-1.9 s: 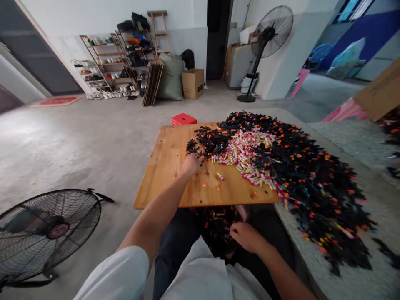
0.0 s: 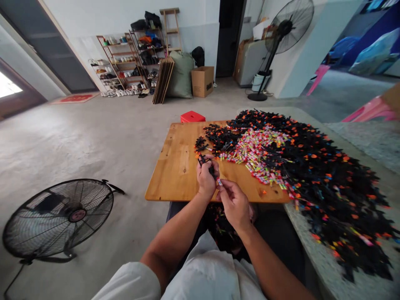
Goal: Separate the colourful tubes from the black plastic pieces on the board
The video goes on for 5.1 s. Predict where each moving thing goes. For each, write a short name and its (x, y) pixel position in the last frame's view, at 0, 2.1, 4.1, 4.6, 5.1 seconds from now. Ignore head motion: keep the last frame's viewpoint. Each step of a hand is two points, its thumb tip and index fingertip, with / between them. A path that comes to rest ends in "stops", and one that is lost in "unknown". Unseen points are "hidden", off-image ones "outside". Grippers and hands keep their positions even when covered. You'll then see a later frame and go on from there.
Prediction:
black plastic toy gun: hidden (205, 164) (225, 215) hidden hidden
colourful small tube: hidden (219, 156) (229, 218) hidden hidden
black plastic toy gun: hidden hidden (201, 146) (202, 149) (188, 161)
left hand: (210, 161)/(210, 159) (213, 165)/(210, 164) (208, 154)/(207, 153) (206, 154)/(204, 154) (191, 155)/(192, 162)
right hand: (221, 186)/(219, 181) (217, 157)/(220, 157) (233, 217)/(229, 218) (227, 194)/(228, 200) (224, 156)/(225, 155)

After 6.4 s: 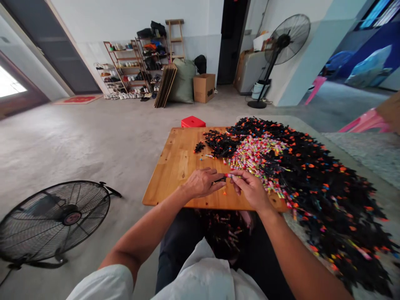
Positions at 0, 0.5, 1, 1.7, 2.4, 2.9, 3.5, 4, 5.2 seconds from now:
black plastic toy gun: (220, 179) (221, 180) (221, 181) (223, 183) (222, 191) hidden hidden hidden hidden
colourful small tube: (230, 176) (232, 175) (231, 180) (234, 182) (232, 192) hidden hidden hidden hidden
black plastic toy gun: (199, 147) (199, 147) (199, 147) (199, 147) (199, 147) (201, 146) (204, 164) (199, 166) (227, 188)
colourful small tube: hidden hidden hidden hidden hidden hidden hidden (222, 170) (240, 187)
black plastic toy gun: hidden hidden hidden hidden hidden hidden (206, 160) (206, 171) (206, 171)
left hand: (225, 185)/(223, 179) (226, 185)/(225, 179) (227, 186)/(225, 180) (230, 189)/(227, 182) (230, 198)/(230, 187) (205, 150)/(205, 144) (204, 170)/(208, 168) (205, 167)/(205, 162) (239, 191)/(238, 191)
right hand: (233, 176)/(229, 175) (237, 177)/(232, 174) (234, 183)/(229, 180) (238, 182)/(235, 180) (237, 192)/(232, 193) (232, 238)/(226, 239) (223, 162)/(224, 162) (221, 172)/(220, 178) (242, 186)/(243, 187)

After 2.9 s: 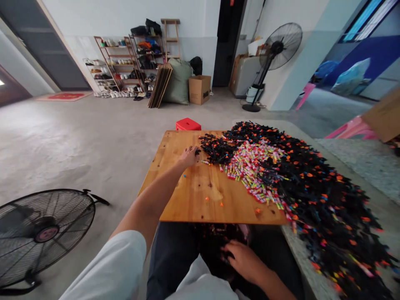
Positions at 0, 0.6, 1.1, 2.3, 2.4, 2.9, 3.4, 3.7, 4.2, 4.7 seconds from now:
black plastic toy gun: (197, 152) (199, 171) (194, 176) (233, 216) (233, 217) (237, 222) (244, 232) (240, 224) (239, 224) (236, 222)
colourful small tube: hidden hidden (219, 180) (240, 202) (239, 204) (240, 205) (240, 210) (241, 209) (240, 209) (238, 212)
black plastic toy gun: hidden (202, 169) (202, 184) stops
left hand: (201, 157)/(201, 149) (199, 178)/(204, 176) (201, 176)/(201, 171) (239, 208)/(237, 206) (238, 209)/(237, 208) (240, 211)/(239, 214) (244, 222)/(242, 223) (242, 217)/(240, 218) (242, 217)/(238, 222) (238, 219)/(236, 224)
right hand: (230, 255)/(223, 255) (220, 169)/(221, 169) (217, 182)/(216, 187) (242, 202)/(243, 202) (242, 204)/(243, 202) (240, 204)/(243, 207) (240, 201)/(243, 206) (243, 202)/(244, 207) (239, 204)/(240, 209) (237, 204)/(238, 210)

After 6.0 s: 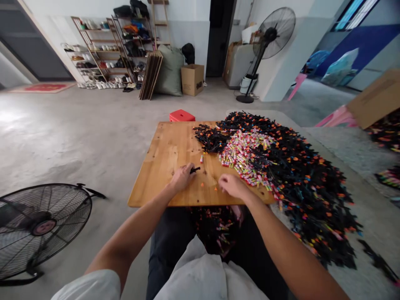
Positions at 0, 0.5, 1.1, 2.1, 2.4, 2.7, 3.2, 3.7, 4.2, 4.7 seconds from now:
black plastic toy gun: (193, 170) (182, 176) (203, 180) hidden hidden hidden hidden hidden hidden hidden
colourful small tube: (201, 159) (205, 166) (212, 179) hidden hidden hidden hidden hidden hidden hidden
black plastic toy gun: hidden hidden hidden hidden (211, 149) (207, 149) (203, 156) (198, 165) (201, 167) (202, 169)
colourful small tube: hidden hidden hidden hidden hidden (224, 162) (221, 163) (209, 176) (213, 181) (213, 183)
black plastic toy gun: hidden hidden hidden hidden hidden (213, 152) (201, 169) hidden hidden hidden
left hand: (194, 174)/(194, 171) (189, 181)/(188, 178) (208, 181)/(212, 182) (212, 167)/(216, 163) (215, 153)/(213, 147) (211, 152)/(210, 150) unknown

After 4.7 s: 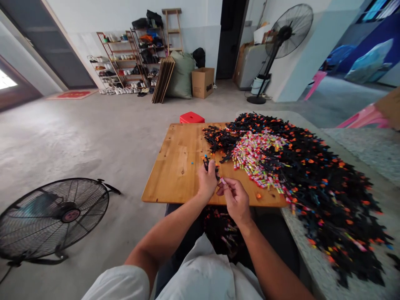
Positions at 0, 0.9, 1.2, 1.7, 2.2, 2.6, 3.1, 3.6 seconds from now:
colourful small tube: (222, 182) (231, 226) hidden hidden hidden hidden hidden hidden
black plastic toy gun: hidden (211, 167) (211, 167) (202, 167) (209, 166) (211, 167) (211, 167) (219, 174)
colourful small tube: hidden hidden hidden (229, 166) (219, 178) (222, 178) (220, 180) (226, 185)
left hand: (214, 159)/(215, 169) (214, 168)/(212, 166) (217, 171)/(212, 170) (204, 160)/(202, 159) (210, 156)/(208, 155) (212, 158)/(211, 156) (210, 157)/(210, 157) (213, 158)/(216, 159)
right hand: (224, 185)/(222, 180) (230, 228)/(228, 230) (234, 186)/(231, 190) (226, 166)/(225, 170) (221, 179)/(220, 178) (224, 181)/(222, 178) (221, 184)/(220, 181) (227, 189)/(225, 186)

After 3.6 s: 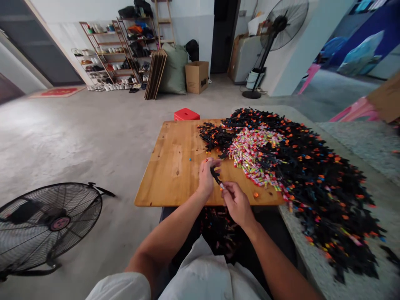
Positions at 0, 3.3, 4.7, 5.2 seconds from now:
pink basin of toy pieces: (220, 230) (214, 236) stops
left hand: (208, 159)/(211, 159) (213, 211)/(210, 206) (229, 199)/(223, 208) (230, 196)/(225, 207)
right hand: (223, 191)/(221, 188) (236, 238)/(237, 239) (236, 225)/(231, 218) (235, 220)/(232, 215)

